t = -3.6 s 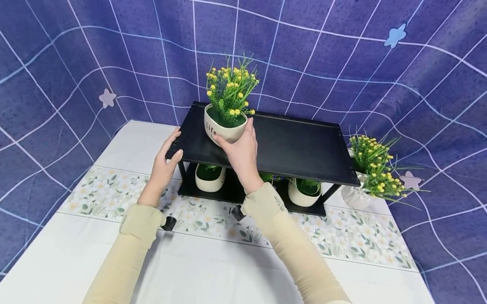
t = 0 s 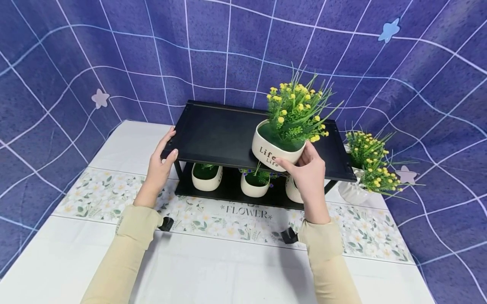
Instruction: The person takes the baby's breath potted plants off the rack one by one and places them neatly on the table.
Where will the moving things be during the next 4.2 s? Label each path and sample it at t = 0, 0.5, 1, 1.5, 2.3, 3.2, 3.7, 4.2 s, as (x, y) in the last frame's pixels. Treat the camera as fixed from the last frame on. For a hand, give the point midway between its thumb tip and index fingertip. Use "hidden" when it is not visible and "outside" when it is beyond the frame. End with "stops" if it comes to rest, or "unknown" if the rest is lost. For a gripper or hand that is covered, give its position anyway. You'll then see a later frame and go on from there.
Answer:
yellow-flowered plant in cream oval pot: (286, 135) (297, 143) (319, 152) (351, 163) (391, 179) hidden hidden (376, 205)
right hand: (280, 146) (291, 154) (313, 166) (348, 188) (386, 200) unknown

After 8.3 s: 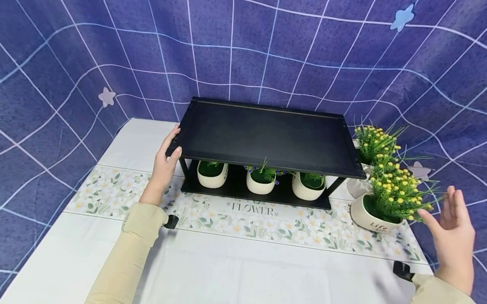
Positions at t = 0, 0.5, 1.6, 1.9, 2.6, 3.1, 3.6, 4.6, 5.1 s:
right hand: (435, 201) (413, 176) (341, 156) stops

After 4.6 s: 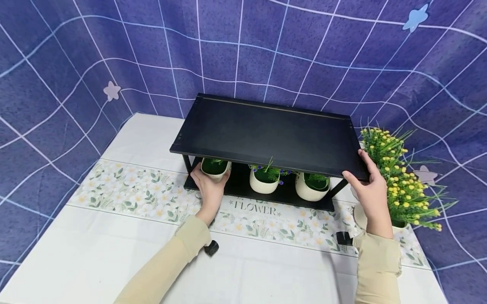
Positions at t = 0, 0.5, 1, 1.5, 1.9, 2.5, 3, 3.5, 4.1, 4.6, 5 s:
pink-flowered plant in cream oval pot: (215, 167) (215, 167) (215, 169) (214, 173) (214, 176) (213, 177) (211, 179) (208, 182) (198, 188) (189, 193) (175, 195)
left hand: (209, 167) (210, 167) (208, 171) (205, 177) (202, 180) (202, 181) (201, 183) (196, 186) (183, 192) (172, 197) (157, 198)

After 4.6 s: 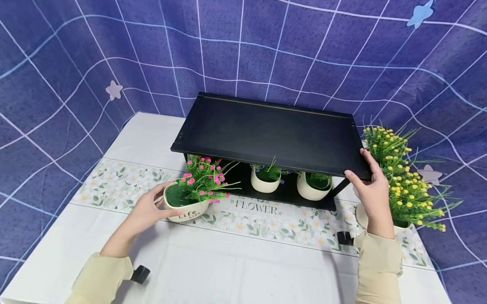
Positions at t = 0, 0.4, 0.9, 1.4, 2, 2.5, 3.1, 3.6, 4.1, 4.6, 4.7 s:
pink-flowered plant in cream oval pot: (189, 192) (176, 194) (149, 193) (141, 181) (148, 177) (152, 173) (152, 173) (153, 171) (158, 157) (166, 140) (166, 138)
left hand: (173, 196) (158, 197) (130, 192) (118, 181) (126, 180) (130, 175) (133, 184) (145, 186) (152, 173) (158, 151) (158, 149)

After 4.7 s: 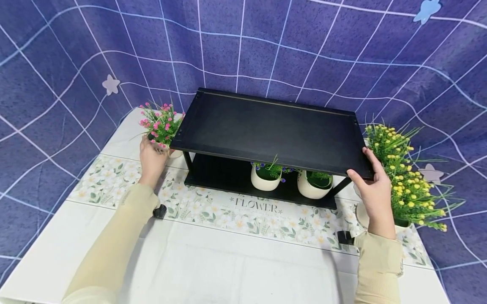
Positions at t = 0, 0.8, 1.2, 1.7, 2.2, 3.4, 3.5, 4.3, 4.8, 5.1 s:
pink-flowered plant in cream oval pot: (164, 135) (168, 124) stops
left hand: (156, 146) (156, 132) (156, 132) (145, 136) (146, 151) (242, 177) (248, 177) (263, 172) stops

